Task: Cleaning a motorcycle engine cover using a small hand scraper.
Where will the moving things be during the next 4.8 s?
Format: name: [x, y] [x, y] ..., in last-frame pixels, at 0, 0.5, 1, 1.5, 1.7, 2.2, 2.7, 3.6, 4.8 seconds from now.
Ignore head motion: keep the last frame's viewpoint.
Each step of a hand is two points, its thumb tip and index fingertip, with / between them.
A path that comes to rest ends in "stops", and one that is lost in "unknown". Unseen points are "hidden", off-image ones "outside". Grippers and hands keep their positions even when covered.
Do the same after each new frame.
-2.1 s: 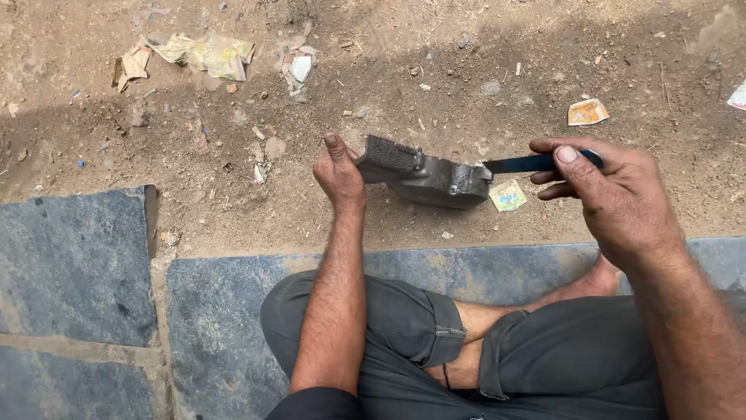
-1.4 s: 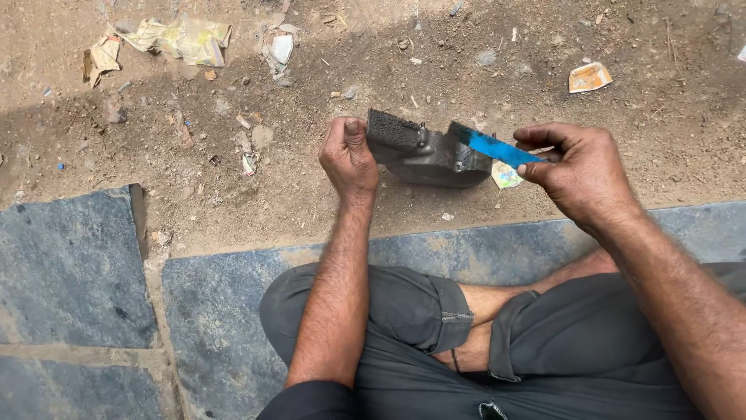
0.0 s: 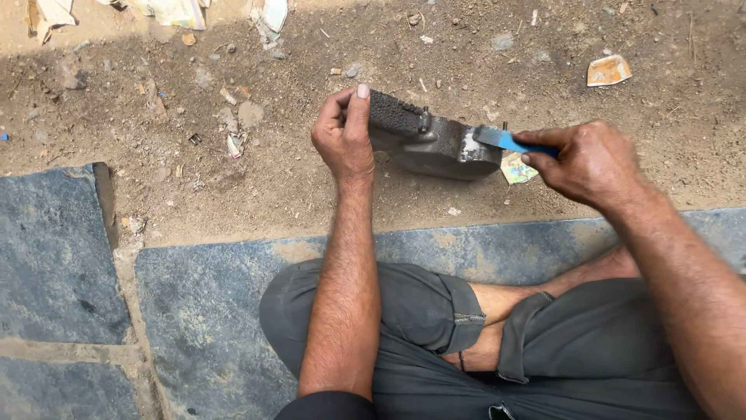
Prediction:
blue scraper blade: [513, 142] [532, 143] [504, 136] [489, 132] [484, 127] [483, 131] [513, 104] [512, 154] [498, 153]
left hand: [363, 91]/[363, 95] [306, 98]/[341, 107] [306, 99]/[342, 108] [312, 97]/[348, 106] [311, 96]/[345, 113] [321, 95]/[346, 112] [320, 95]/[349, 109] [325, 91]/[352, 106] [341, 93]/[350, 130]
right hand: [523, 166]/[520, 144] [539, 162]/[537, 139] [511, 161]/[505, 134] [510, 154]/[492, 133] [509, 144]/[489, 126] [509, 142]/[484, 127] [525, 130]/[517, 97] [519, 146]/[513, 165] [529, 175]/[509, 156]

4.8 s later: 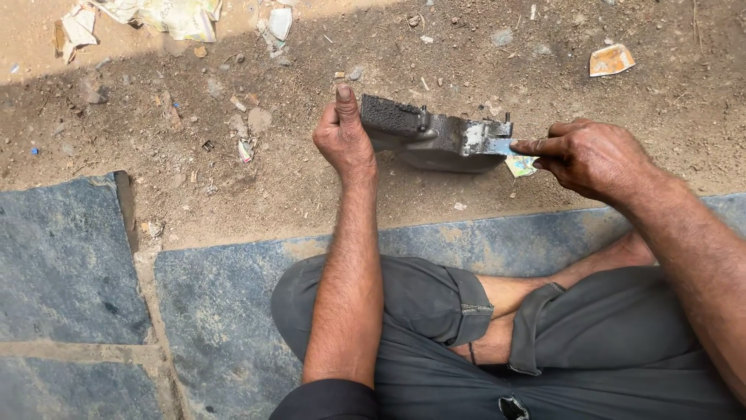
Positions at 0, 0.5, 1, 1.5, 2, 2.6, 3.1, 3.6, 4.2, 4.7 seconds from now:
dark metal engine cover: [431, 136] [432, 130] [435, 125] [437, 121] [432, 118] [438, 121] [439, 127] stops
blue scraper blade: [504, 146] [482, 146] [496, 134] [469, 132] [478, 97] [520, 95] [506, 134] [500, 136] [512, 108] [502, 124]
left hand: [345, 92]/[355, 127] [346, 87]/[355, 125] [344, 83]/[354, 120] [352, 82]/[356, 122] [345, 83]/[353, 120] [354, 81]/[356, 125] [360, 85]/[363, 127] [366, 85]/[364, 128] [362, 85]/[360, 129] [359, 85]/[358, 128]
right hand: [534, 168]/[515, 149] [506, 167]/[487, 150] [504, 162]/[495, 136] [473, 160]/[475, 138] [486, 125]/[487, 105] [538, 112]/[531, 99] [514, 164]/[501, 137] [508, 165]/[493, 137] [533, 129]/[519, 102] [550, 140]/[511, 118]

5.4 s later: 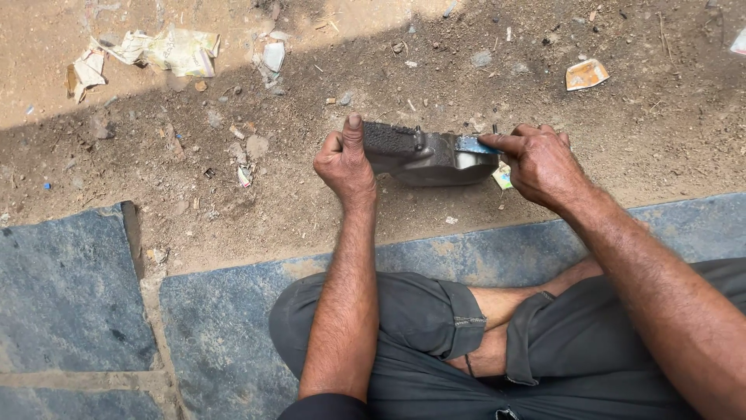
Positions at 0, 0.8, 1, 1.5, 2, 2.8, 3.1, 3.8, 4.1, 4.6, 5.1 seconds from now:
blue scraper blade: [480, 145] [463, 147] [455, 146] [457, 141] [480, 159] [479, 154] [470, 156] [452, 155] [455, 147] [455, 141] [483, 119]
right hand: [501, 155]/[483, 142] [486, 158]/[463, 143] [487, 154]/[458, 142] [479, 156]/[460, 137] [502, 169]/[483, 153] [500, 164]/[481, 150] [504, 169]/[472, 152] [495, 162]/[457, 148] [495, 162]/[459, 143] [488, 151]/[454, 135] [489, 137]/[473, 109]

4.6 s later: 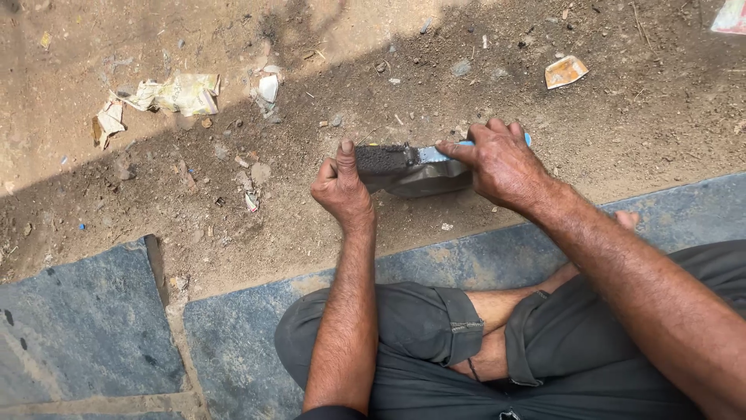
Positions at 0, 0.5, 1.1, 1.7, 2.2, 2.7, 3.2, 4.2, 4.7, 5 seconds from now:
blue scraper blade: [443, 153] [467, 130] [441, 155] [429, 166] [430, 174] [435, 171] [426, 172] [458, 150] [448, 154] [444, 155]
left hand: [346, 145]/[350, 182] [337, 146]/[346, 180] [337, 146]/[345, 180] [320, 150]/[339, 152] [327, 147]/[359, 155] [332, 144]/[357, 172] [345, 145]/[366, 174] [327, 142]/[346, 173] [333, 143]/[353, 175] [337, 145]/[356, 175]
right hand: [476, 161]/[441, 148] [475, 147]/[457, 121] [455, 166]/[436, 146] [454, 180]/[435, 161] [457, 189]/[438, 169] [458, 184]/[440, 168] [445, 184]/[422, 164] [466, 171]/[458, 146] [472, 165]/[456, 146] [473, 159]/[456, 143]

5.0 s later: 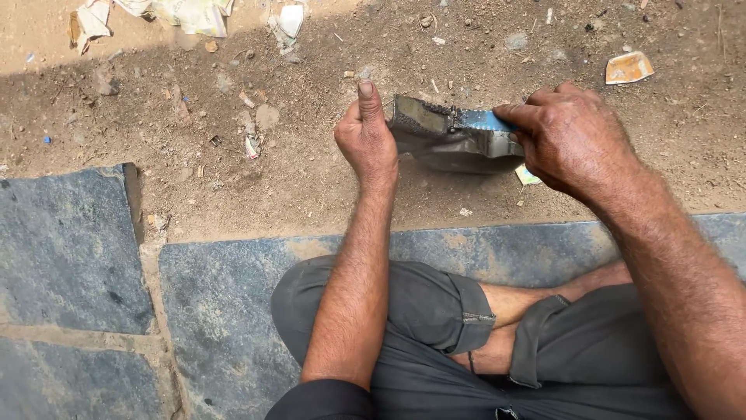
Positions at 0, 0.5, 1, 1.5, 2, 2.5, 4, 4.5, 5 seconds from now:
blue scraper blade: [487, 120] [485, 119] [484, 116] [481, 110] [480, 112] [483, 110] [476, 116] [652, 57] outside
left hand: [366, 88]/[378, 129] [371, 88]/[382, 130] [371, 88]/[383, 131] [372, 87]/[384, 130] [371, 84]/[383, 128] [370, 84]/[382, 128] [378, 87]/[388, 130] [353, 78]/[373, 116] [342, 88]/[353, 132]
right hand: [521, 130]/[504, 108] [512, 130]/[496, 112] [520, 126]/[495, 107] [512, 125]/[493, 103] [513, 123]/[492, 105] [514, 127]/[498, 105] [496, 134]/[482, 108] [683, 78]/[684, 54] outside

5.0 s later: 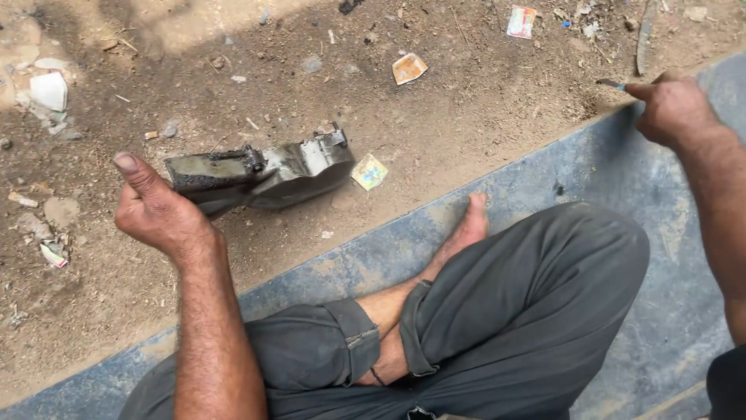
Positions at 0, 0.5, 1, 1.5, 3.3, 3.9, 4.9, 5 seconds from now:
dark metal engine cover: [261, 175] [256, 171] [259, 170] [255, 171] [300, 166] [284, 175] [299, 168] [299, 168]
blue scraper blade: [615, 85] [657, 112] [673, 83] [713, 66] [414, 37] [305, 159] [302, 112] [301, 105]
left hand: [121, 161]/[163, 203] [109, 158]/[149, 200] [113, 155]/[155, 197] [110, 156]/[154, 198] [162, 158]/[197, 158] [189, 152]/[214, 184] [215, 150]/[227, 186] [214, 150]/[227, 186]
right hand: [659, 112]/[630, 92] [711, 135]/[682, 118] [696, 99]/[684, 83] [705, 90]/[717, 70] [423, 59]/[416, 21] [326, 178]/[298, 148] [337, 123]/[308, 115] [332, 115]/[306, 108]

